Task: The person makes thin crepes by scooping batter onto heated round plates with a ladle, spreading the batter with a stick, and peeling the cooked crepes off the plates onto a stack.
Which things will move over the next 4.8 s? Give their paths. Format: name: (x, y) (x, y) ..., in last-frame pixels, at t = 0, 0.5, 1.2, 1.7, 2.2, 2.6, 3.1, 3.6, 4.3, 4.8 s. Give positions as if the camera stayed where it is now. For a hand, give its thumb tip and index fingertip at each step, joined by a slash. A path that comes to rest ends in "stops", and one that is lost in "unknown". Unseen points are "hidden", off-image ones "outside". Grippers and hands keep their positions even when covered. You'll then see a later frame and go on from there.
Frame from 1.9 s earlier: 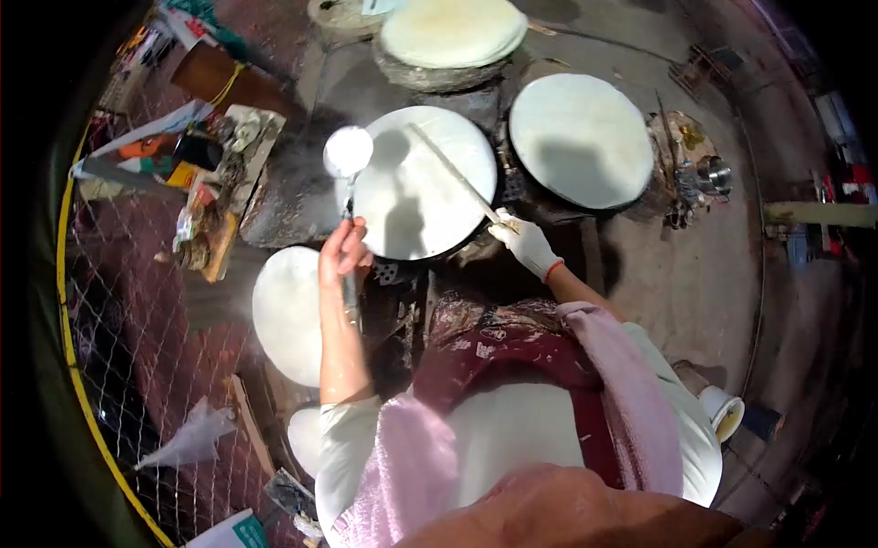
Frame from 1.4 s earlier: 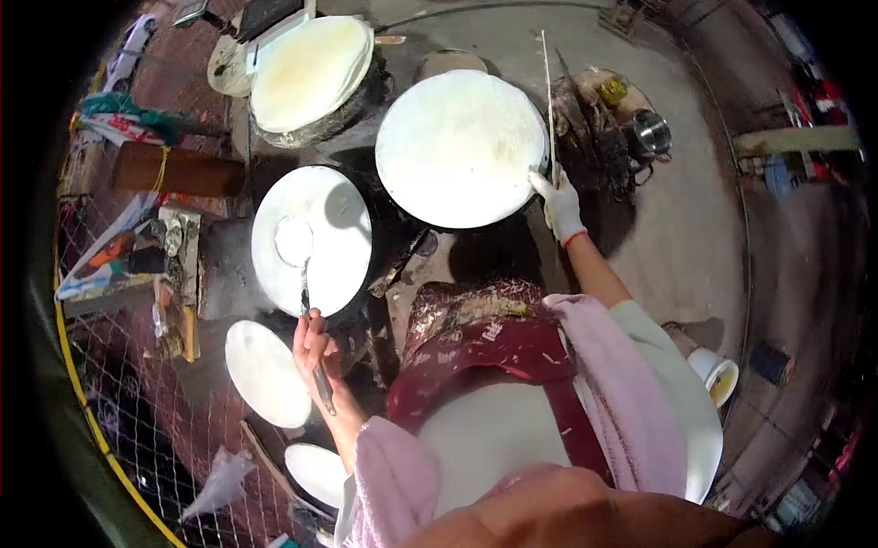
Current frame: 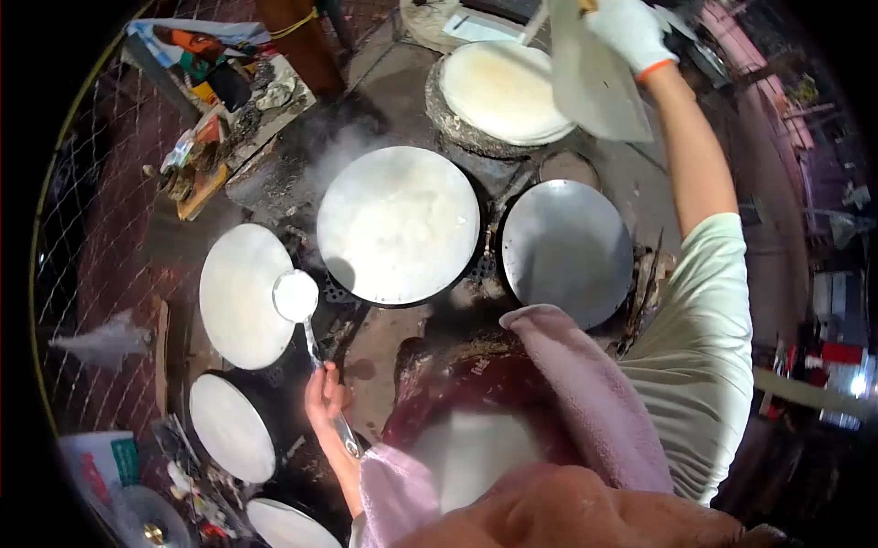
metal ladle: (310, 340) (379, 448) outside outside (533, 534) outside outside (546, 530) (634, 265) (574, 229)
wooden spreading stick: (539, 19) (467, 124) (379, 303) (470, 518) (530, 514) (557, 525) (511, 515) (574, 397) (653, 260) (618, 252)
thin round crepe: (595, 75) (508, 85) (510, 102) stops
left hand: (314, 370)/(328, 365) (398, 477)/(406, 464) outside outside (538, 531)/(542, 526) outside outside (548, 536)/(560, 530) (636, 275)/(634, 284) (578, 272)/(567, 258)
right hand: (579, 3)/outside (496, 117)/(488, 108) (438, 316)/(429, 295) (510, 504)/(489, 505) (548, 502)/(535, 496) (578, 502)/(567, 499) (562, 486)/(546, 483) (613, 412)/(609, 397) (656, 313)/(661, 298) (621, 300)/(620, 295)

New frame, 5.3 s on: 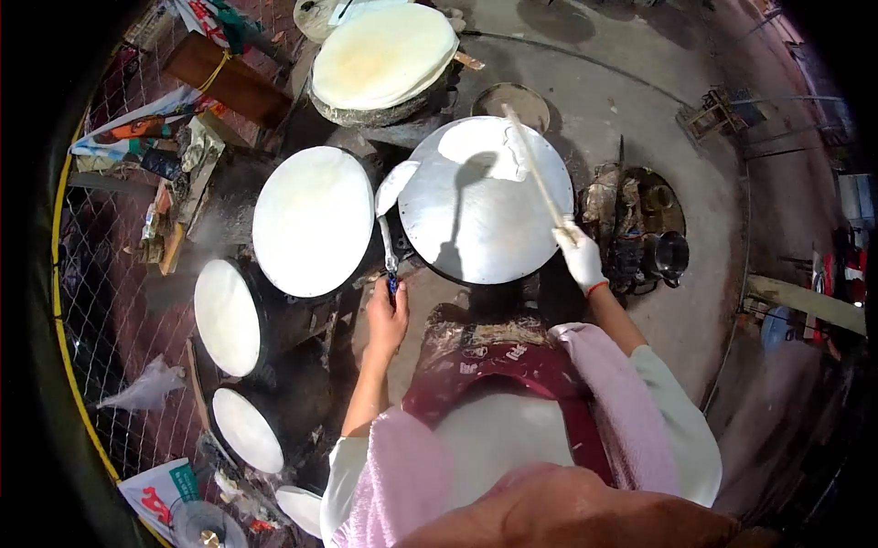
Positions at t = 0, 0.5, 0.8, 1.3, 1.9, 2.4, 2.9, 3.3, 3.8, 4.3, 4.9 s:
metal ladle: (387, 240) (370, 275) (375, 294) (383, 320) (395, 245) (471, 306) (360, 338) (356, 377) (406, 374) (432, 357) (448, 338)
wooden spreading stick: (538, 175) (503, 179) (510, 155) (480, 180) (514, 183) (552, 237) (434, 262) (493, 285) (500, 265) (544, 224) (566, 192)
left hand: (401, 284)/(398, 285) (397, 312)/(398, 316) (406, 324)/(408, 331) (412, 345)/(415, 351) (414, 283)/(406, 289) (472, 350)/(465, 351) (393, 375)/(391, 375) (389, 405)/(392, 406) (440, 395)/(443, 398) (467, 384)/(468, 388) (478, 367)/(479, 371)
right hand: (556, 232)/(557, 226) (542, 225)/(538, 219) (562, 193)/(556, 187) (548, 195)/(540, 194) (569, 186)/(557, 176) (598, 243)/(583, 231) (442, 290)/(446, 292) (490, 301)/(495, 307) (549, 301)/(558, 298) (588, 262)/(594, 249) (591, 236)/(592, 212)

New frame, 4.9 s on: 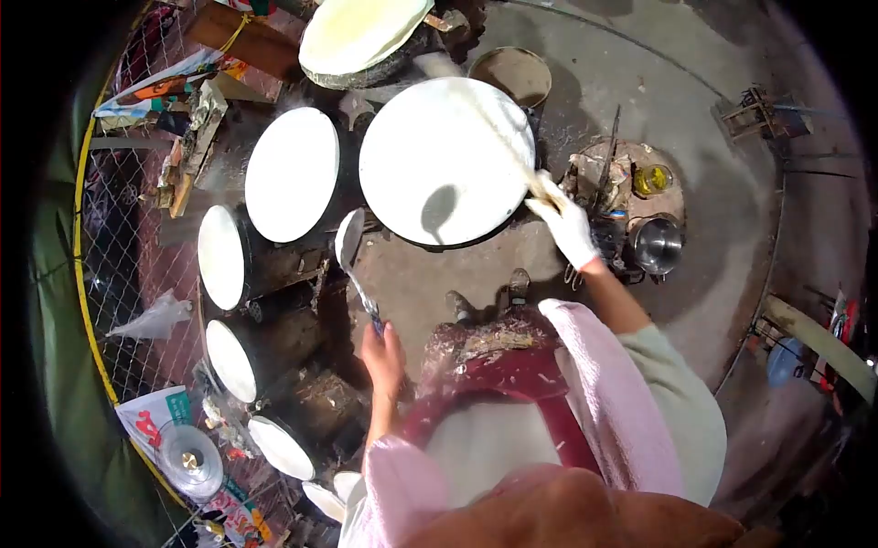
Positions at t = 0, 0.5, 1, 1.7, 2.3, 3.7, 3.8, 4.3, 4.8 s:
metal ladle: (361, 290) (423, 136) (418, 188) (340, 248) (251, 393) (328, 543) outside outside outside
wooden spreading stick: (510, 153) (521, 172) (511, 185) (486, 216) (326, 266) (238, 460) (241, 484) (256, 543) (331, 544)
thin round crepe: (281, 448) (281, 448) (281, 448) (281, 448) (281, 448) (281, 448) (275, 462) (276, 504) (316, 522)
left hand: (387, 324)/(388, 328) (432, 148)/(433, 158) (427, 195)/(429, 202) (331, 263)/(342, 263) (258, 403)/(264, 402) (331, 546)/(324, 537) outside/(343, 545) outside outside
right hand: (536, 204)/(544, 178) (560, 235)/(557, 227) (522, 250)/(518, 247) (510, 250)/(514, 234) (370, 309)/(372, 287) (251, 448)/(246, 445) (249, 467)/(243, 466) (257, 528)/(256, 529) (314, 537)/(318, 541)

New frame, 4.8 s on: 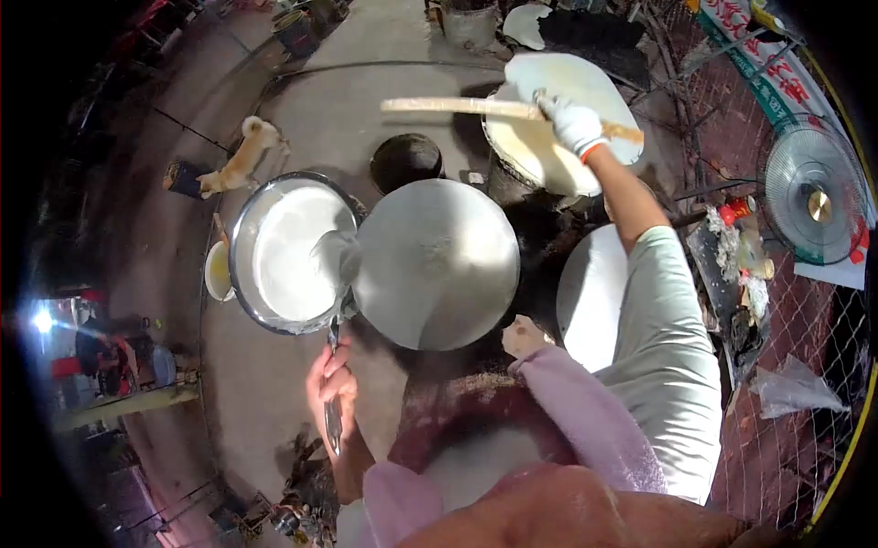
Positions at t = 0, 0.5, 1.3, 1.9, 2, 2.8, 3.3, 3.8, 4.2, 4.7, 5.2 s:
metal ladle: (335, 318) (328, 306) (462, 303) (669, 331) (655, 317) (587, 283) (558, 292) (542, 314) (514, 318) (552, 283) (541, 345)
wooden spreading stick: (508, 110) (509, 160) (604, 351) (673, 356) (664, 357) (659, 329) (660, 316) (639, 308) (633, 309) (625, 319) (609, 351)
thin round crepe: (569, 116) (551, 132) (552, 140) stops
left hand: (323, 352)/(342, 340) (317, 352)/(339, 339) (449, 335)/(461, 345) (663, 340)/(659, 346) (652, 338)/(646, 339) (576, 327)/(576, 329) (550, 330)/(545, 335) (540, 343)/(538, 349) (512, 345)/(508, 348) (543, 311)/(538, 306) (508, 375)/(506, 372)
right hand: (554, 112)/(542, 100) (543, 167)/(536, 151) (578, 413)/(594, 404) (642, 412)/(662, 403) (638, 403)/(657, 395) (640, 373)/(645, 368) (645, 366)/(643, 360) (643, 357)/(640, 350) (648, 357)/(645, 346) (661, 362)/(658, 351) (642, 394)/(640, 386)

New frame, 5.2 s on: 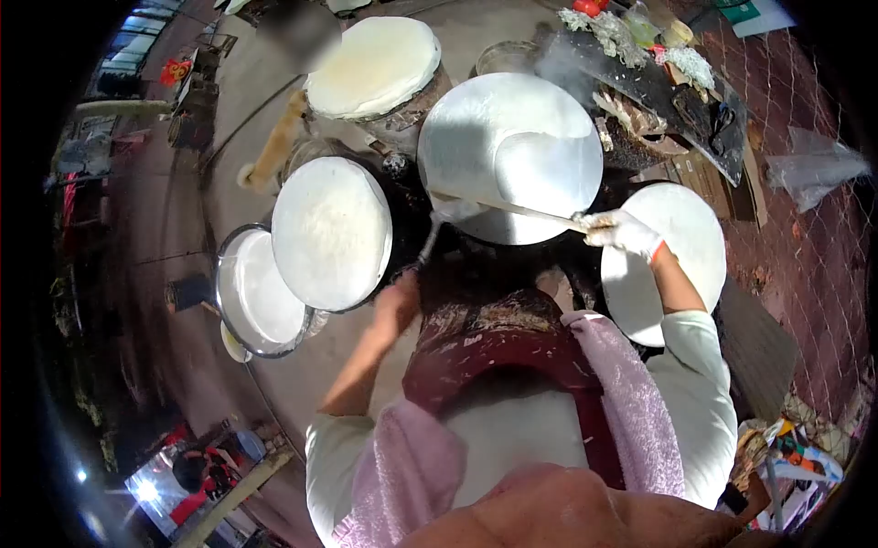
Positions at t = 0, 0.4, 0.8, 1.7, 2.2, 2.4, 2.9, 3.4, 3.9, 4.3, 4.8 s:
metal ladle: (431, 244) (356, 222) (329, 267) (393, 275) (391, 284) (395, 276) (406, 242) (430, 224) (481, 187) (457, 220) (402, 211)
wooden spreading stick: (514, 210) (431, 213) (503, 221) (544, 229) (581, 126) (547, 143) (578, 227) (558, 208) (551, 246) (485, 250) (528, 255)
left hand: (411, 290)/(408, 287) (365, 274)/(362, 270) (338, 304)/(339, 301) (407, 314)/(404, 310) (407, 324)/(406, 321) (408, 315)/(406, 312) (418, 283)/(420, 286) (443, 260)/(443, 267) (489, 204)/(479, 215) (469, 230)/(469, 237) (391, 212)/(397, 226)
right hand: (589, 238)/(583, 229) (440, 244)/(440, 246) (491, 249)/(494, 257) (556, 261)/(566, 256) (589, 143)/(612, 125) (572, 216)/(590, 189) (579, 270)/(574, 266) (582, 257)/(580, 246) (548, 294)/(551, 282) (480, 289)/(484, 279) (514, 303)/(523, 294)

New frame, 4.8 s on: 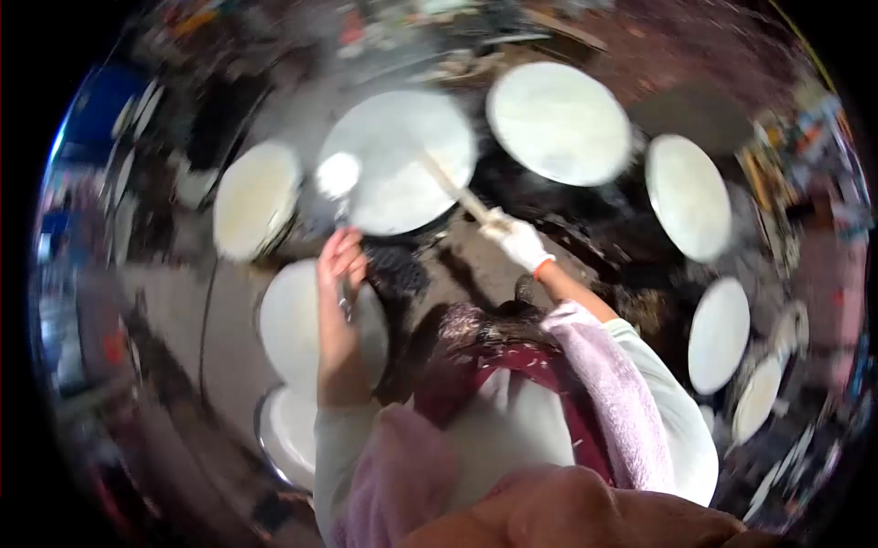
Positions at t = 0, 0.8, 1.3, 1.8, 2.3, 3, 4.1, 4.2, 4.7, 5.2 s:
metal ladle: (342, 219) (655, 200) (641, 159) (683, 178) (741, 286) (661, 358) (342, 424) (355, 431) (380, 491) (299, 524)
wooden spreading stick: (460, 195) (669, 154) (668, 135) (839, 283) (766, 456) (750, 437) (412, 409) (416, 422) (428, 467) (467, 380)
thin round crepe: (687, 196) (687, 196) (693, 196) (793, 242) (773, 399) (766, 400) hidden hidden hidden hidden
left hand: (336, 230)/(346, 231) (639, 219)/(657, 226) (628, 171)/(642, 183) (673, 179)/(680, 192) (731, 293)/(736, 303) (640, 386)/(657, 389) (350, 436)/(355, 440) (363, 439)/(373, 446) (380, 491)/(385, 492) (307, 524)/(315, 519)
right hand: (484, 233)/(487, 225) (665, 212)/(687, 194) (687, 184)/(687, 178) (830, 273)/(831, 272) (762, 435)/(760, 440) (746, 424)/(742, 429) (470, 443)/(462, 421) (468, 445)/(462, 424) (485, 477)/(477, 462) (517, 429)/(516, 412)

